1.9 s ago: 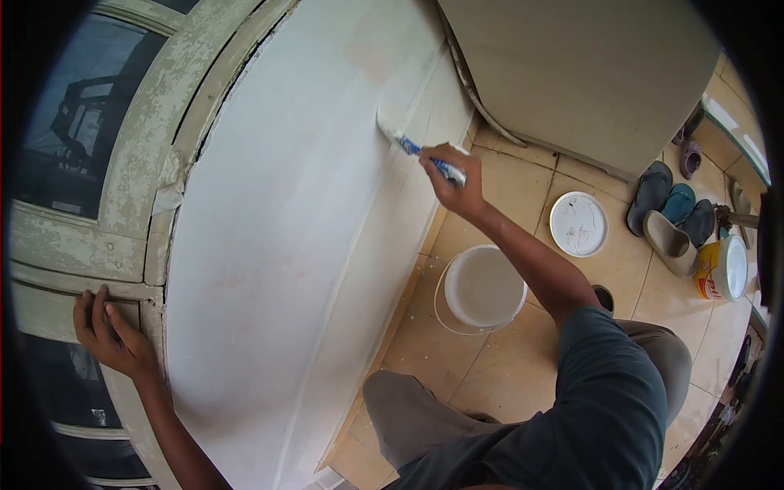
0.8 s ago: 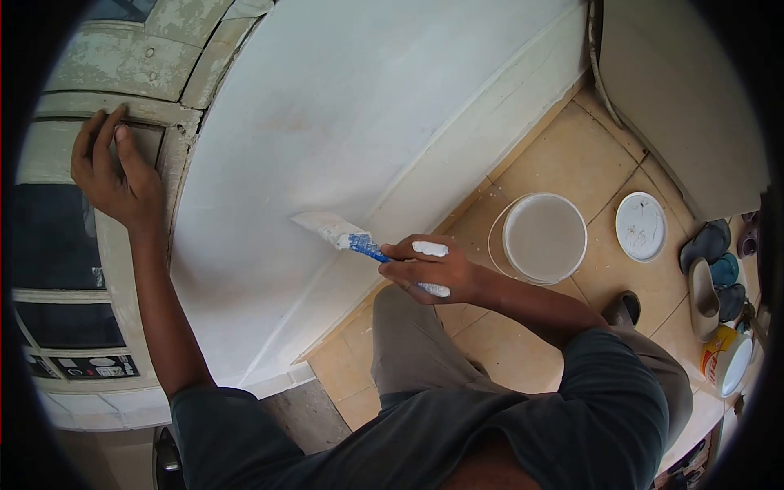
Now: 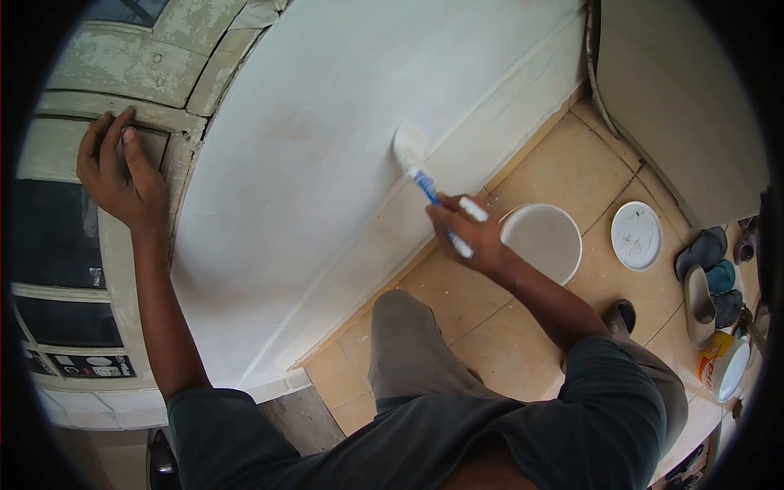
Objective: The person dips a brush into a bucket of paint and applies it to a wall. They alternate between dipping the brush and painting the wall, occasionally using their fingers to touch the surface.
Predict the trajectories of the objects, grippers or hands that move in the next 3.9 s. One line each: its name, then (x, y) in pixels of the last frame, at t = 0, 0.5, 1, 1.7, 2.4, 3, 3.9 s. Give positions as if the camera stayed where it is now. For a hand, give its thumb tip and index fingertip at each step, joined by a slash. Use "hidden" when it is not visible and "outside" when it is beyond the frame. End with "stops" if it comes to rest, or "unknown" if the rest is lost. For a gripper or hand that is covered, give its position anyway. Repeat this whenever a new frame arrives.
blue-handled paintbrush: (428, 187) (390, 168) (511, 43) (355, 161) (621, 35) (588, 183) (548, 273)
left hand: (129, 127)/(130, 106) (128, 128)/(131, 106) (127, 129)/(129, 107) (124, 133)/(126, 112) (123, 134)/(123, 113) (93, 155)/(91, 133) (496, 83)/(483, 48)
right hand: (440, 218)/(433, 209) (417, 187)/(415, 178) (518, 64)/(518, 53) (378, 189)/(372, 182) (631, 44)/(629, 42) (572, 175)/(572, 161) (552, 285)/(544, 276)

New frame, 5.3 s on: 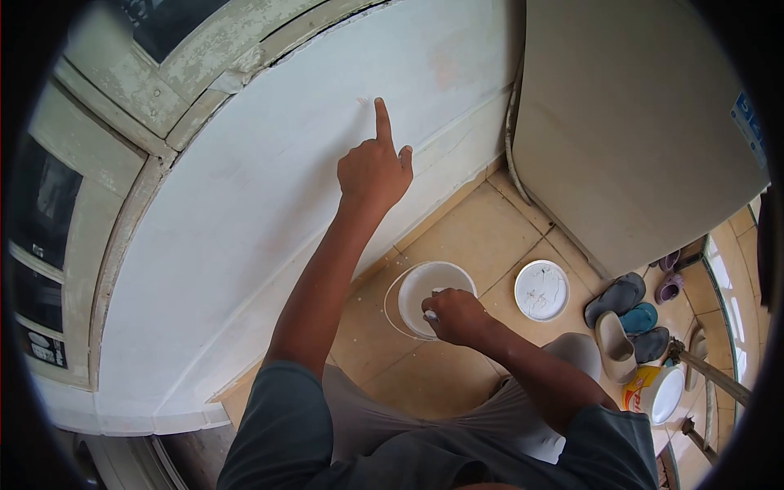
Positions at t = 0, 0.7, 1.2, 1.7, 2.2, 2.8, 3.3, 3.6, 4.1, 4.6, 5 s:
blue-handled paintbrush: (432, 309) (432, 308) (436, 307) (436, 313) (461, 259) (454, 108) (432, 109) (523, 85) (427, 122) (536, 50) (413, 135)
left hand: (405, 151)/(372, 106) (417, 141)/(435, 121) (384, 169)/(424, 172) (384, 276)/(412, 296) (365, 277)/(371, 287) (366, 309)/(361, 308) (388, 294)/(382, 291) (374, 312)/(369, 310) (387, 311)/(382, 312) (383, 314)/(390, 319) (382, 312)/(391, 319)
right hand: (431, 321)/(428, 312) (431, 319)/(428, 312) (437, 318)/(433, 312) (435, 323)/(432, 316) (473, 244)/(473, 245) (449, 125)/(449, 113) (448, 121)/(447, 115) (522, 92)/(522, 87) (441, 131)/(439, 125) (529, 61)/(532, 53) (423, 148)/(420, 140)

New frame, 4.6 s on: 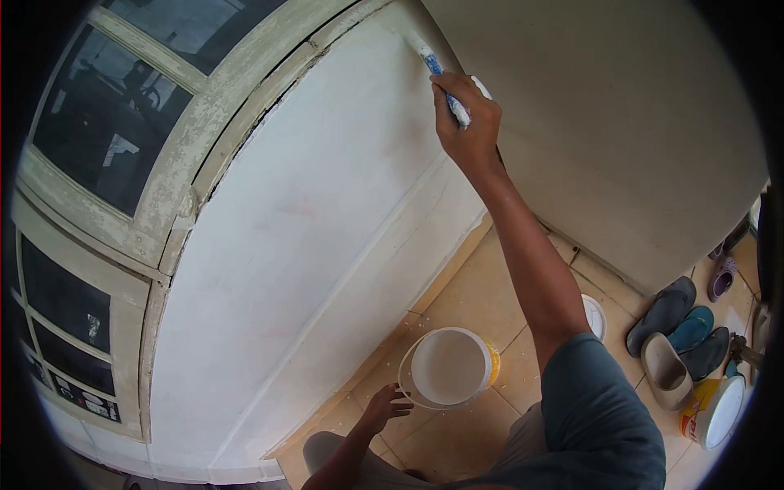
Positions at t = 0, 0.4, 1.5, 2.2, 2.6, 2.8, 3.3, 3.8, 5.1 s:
blue-handled paintbrush: (439, 73) (304, 248) (464, 139) (411, 212) (486, 133) (462, 160) (455, 255) (450, 335) (463, 329)
left hand: (391, 384)/(404, 386) (391, 382)/(405, 386) (393, 386)/(408, 383) (398, 382)/(415, 382) (399, 382)/(416, 381) (399, 381)/(417, 381) (404, 353)/(421, 355) (394, 348)/(396, 346) (398, 355)/(398, 356)
right hand: (436, 91)/(434, 82) (320, 255)/(310, 251) (469, 149)/(467, 143) (428, 217)/(424, 213) (489, 144)/(486, 136) (466, 174)/(463, 167) (447, 248)/(450, 247) (455, 339)/(452, 338) (462, 335)/(461, 327)

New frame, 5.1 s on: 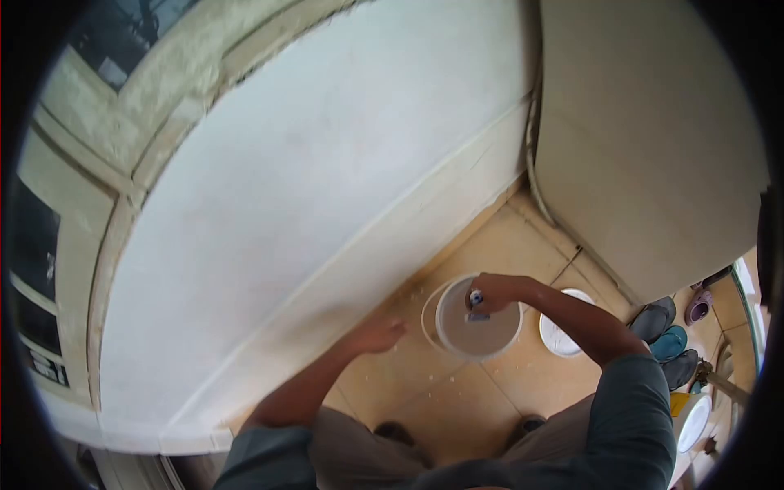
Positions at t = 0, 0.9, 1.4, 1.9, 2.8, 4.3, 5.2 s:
blue-handled paintbrush: (477, 306) (487, 300) (494, 287) (501, 273) (551, 17) (402, 126) (357, 194)
left hand: (406, 327)/(401, 329) outside unknown
right hand: (476, 313)/(473, 304) (480, 277)/(482, 281) unknown

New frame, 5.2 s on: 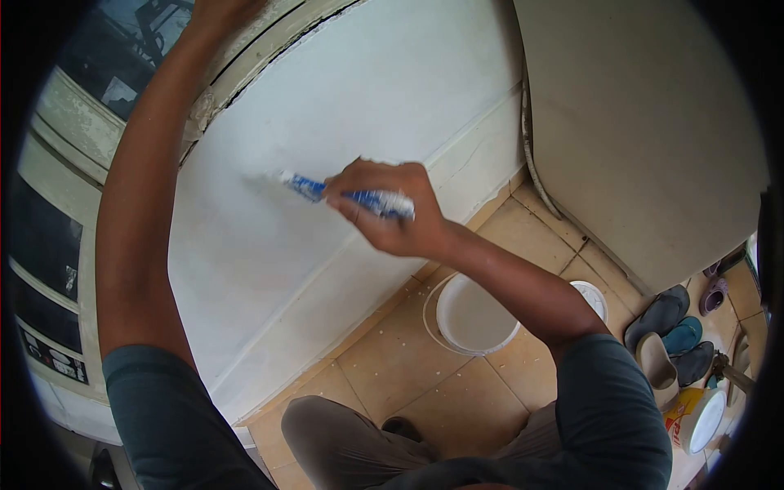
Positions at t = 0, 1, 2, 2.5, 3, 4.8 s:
blue-handled paintbrush: (325, 192) (444, 164) (466, 142) (523, 100) (401, 206) hidden
right hand: (338, 202)/(333, 197) (455, 174)/(454, 169) (476, 150)/(474, 145) (520, 113)/(518, 105) (417, 224)/(410, 220) unknown

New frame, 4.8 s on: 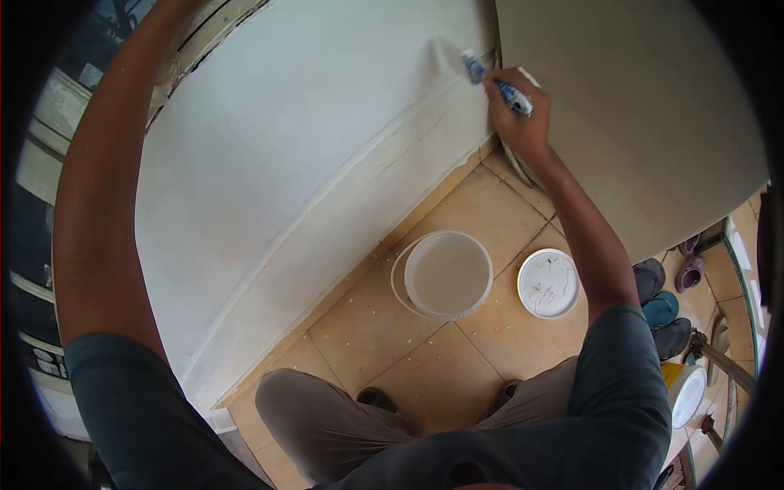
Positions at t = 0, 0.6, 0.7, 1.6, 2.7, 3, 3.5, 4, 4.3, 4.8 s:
blue-handled paintbrush: hidden (446, 258) (440, 267) (446, 280) (434, 276) (445, 267) (440, 272) (444, 270) (447, 254) (450, 252)

